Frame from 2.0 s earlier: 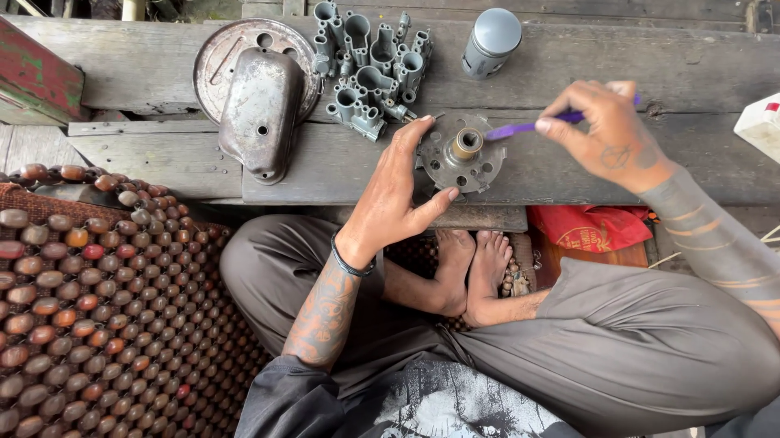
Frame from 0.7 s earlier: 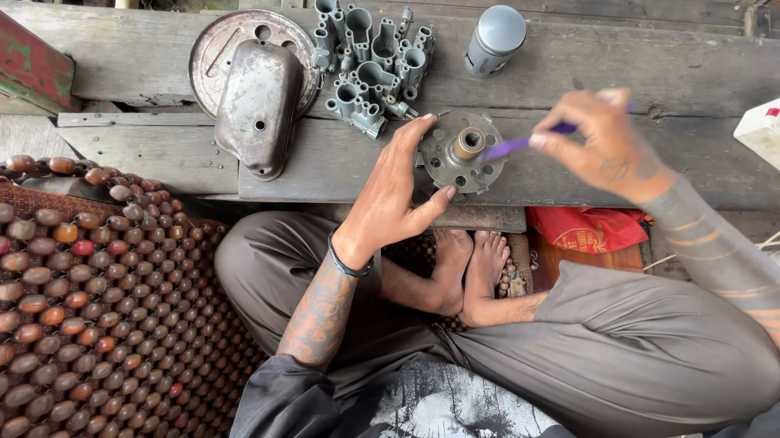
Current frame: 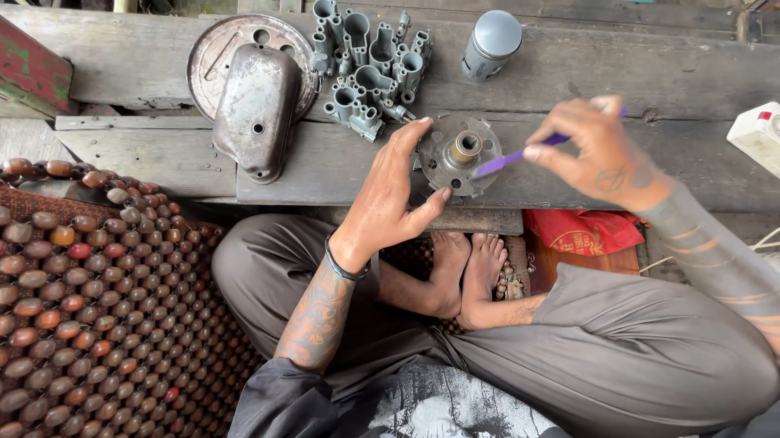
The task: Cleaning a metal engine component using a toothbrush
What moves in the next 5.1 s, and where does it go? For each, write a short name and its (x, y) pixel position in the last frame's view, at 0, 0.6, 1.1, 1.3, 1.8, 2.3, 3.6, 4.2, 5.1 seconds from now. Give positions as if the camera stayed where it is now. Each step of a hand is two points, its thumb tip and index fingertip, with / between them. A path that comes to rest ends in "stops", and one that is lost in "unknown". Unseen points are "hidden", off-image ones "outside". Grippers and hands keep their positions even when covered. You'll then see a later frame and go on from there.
purple toothbrush: (536, 147) (547, 145) (541, 152) (543, 146) (555, 127) (556, 126) (556, 131) (554, 141) (536, 160)
right hand: (529, 154)/(537, 152) (543, 143)/(553, 142) (529, 154)/(539, 148) (533, 149)/(542, 140) (538, 137)/(549, 131) (538, 140)/(547, 138) (540, 147)/(545, 147) (541, 148)/(549, 146) (530, 161)/(536, 160)

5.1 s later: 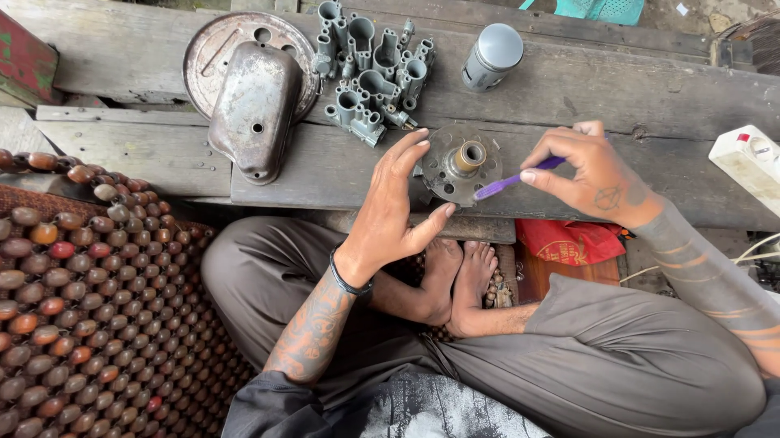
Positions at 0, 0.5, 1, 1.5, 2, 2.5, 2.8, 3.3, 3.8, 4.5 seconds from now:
purple toothbrush: (534, 172) (540, 159) (553, 145) (551, 142) (540, 159) (535, 169) (542, 161) (536, 170) (545, 153) (553, 139)
right hand: (528, 172)/(534, 172) (537, 164)/(544, 163) (540, 153)/(547, 152) (537, 156)/(544, 156) (535, 163)/(543, 161) (538, 164)/(547, 159) (543, 160)/(552, 156) (536, 167)/(543, 165) (541, 156)/(551, 154) (540, 153)/(549, 150)

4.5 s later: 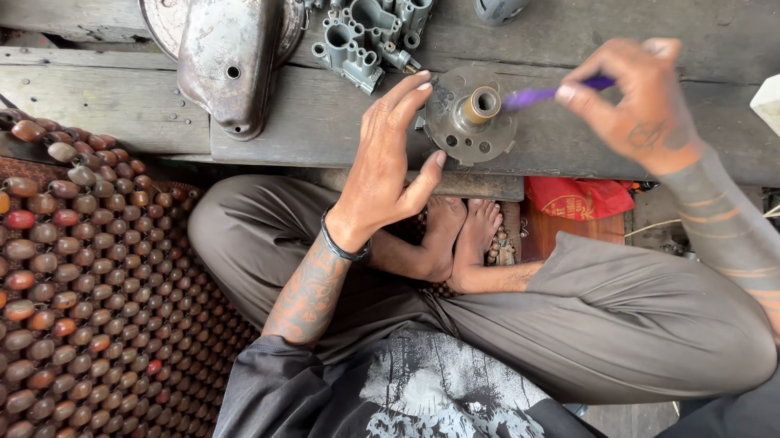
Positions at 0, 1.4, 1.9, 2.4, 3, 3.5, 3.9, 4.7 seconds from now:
purple toothbrush: (570, 89) (573, 91) (568, 87) (563, 97) (561, 95) (573, 91) (542, 134) (559, 110)
left hand: (444, 160)/(429, 90) (444, 163)/(428, 91) (468, 178)/(435, 95) (462, 177)/(436, 96) (467, 175)/(426, 95) (457, 173)/(427, 94) (441, 163)/(415, 90) (459, 174)/(424, 90)
right hand: (555, 106)/(565, 103) (557, 106)/(567, 103) (553, 105)/(563, 102) (546, 114)/(554, 112) (549, 108)/(558, 106) (556, 111)/(567, 107) (545, 131)/(551, 127) (556, 114)/(566, 109)

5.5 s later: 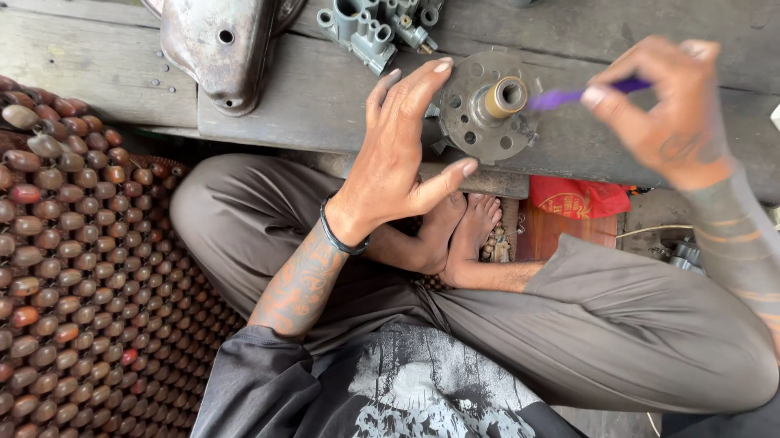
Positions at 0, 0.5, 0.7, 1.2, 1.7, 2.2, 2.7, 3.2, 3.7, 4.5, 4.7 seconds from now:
purple toothbrush: (597, 92) (602, 86) (564, 126) (574, 111) (604, 81) (576, 97) (555, 124) (574, 101) (591, 85) (562, 109) (545, 122)
left hand: (473, 168)/(447, 72) (485, 171)/(459, 73) (485, 171)/(461, 75) (487, 168)/(464, 72) (484, 167)/(464, 77) (480, 165)/(466, 78) (476, 167)/(464, 77) (475, 165)/(462, 78) (474, 166)/(463, 76) (468, 168)/(458, 78) (465, 168)/(456, 76)
right hand: (582, 103)/(597, 102) (583, 105)/(593, 104) (570, 124)/(576, 124) (573, 109)/(586, 107) (586, 92)/(599, 85) (564, 110)/(578, 106) (552, 120)/(568, 117) (568, 105)/(581, 102) (571, 103)/(583, 101) (554, 119)/(564, 116) (543, 123)/(555, 121)

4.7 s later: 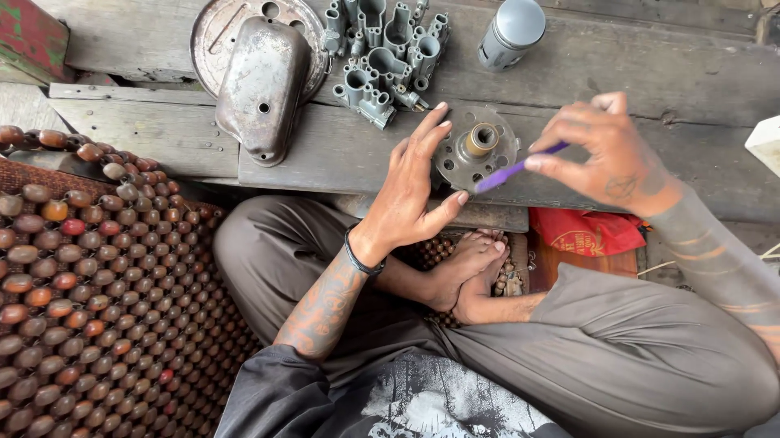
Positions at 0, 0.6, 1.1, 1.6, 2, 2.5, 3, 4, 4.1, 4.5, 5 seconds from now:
purple toothbrush: (536, 157) (536, 160) (542, 155) (555, 144) (547, 154) (548, 155) (555, 152) (559, 140) (557, 146) (546, 157) (547, 156)
right hand: (534, 157)/(545, 155) (536, 163)/(548, 156) (540, 154)/(551, 153) (550, 147)/(559, 145) (545, 155)/(555, 152) (545, 157)/(555, 157) (551, 156)/(560, 151) (547, 152)/(555, 152) (551, 151)/(558, 150) (542, 161)/(551, 159) (541, 159)/(549, 156)

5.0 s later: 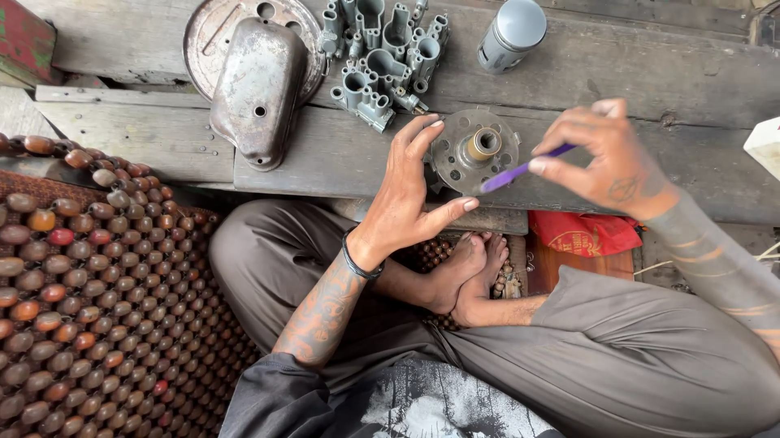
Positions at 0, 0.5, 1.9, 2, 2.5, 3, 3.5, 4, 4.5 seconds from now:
purple toothbrush: (544, 158) (555, 146) (561, 146) (547, 160) (546, 156) (577, 129) (559, 147) (550, 162) (561, 149)
right hand: (537, 161)/(545, 158) (547, 152)/(555, 149) (555, 151)/(562, 149) (546, 162)/(553, 161) (547, 158)/(554, 158) (563, 143)/(571, 144) (554, 156)/(562, 157) (549, 162)/(556, 161) (559, 151)/(564, 150)

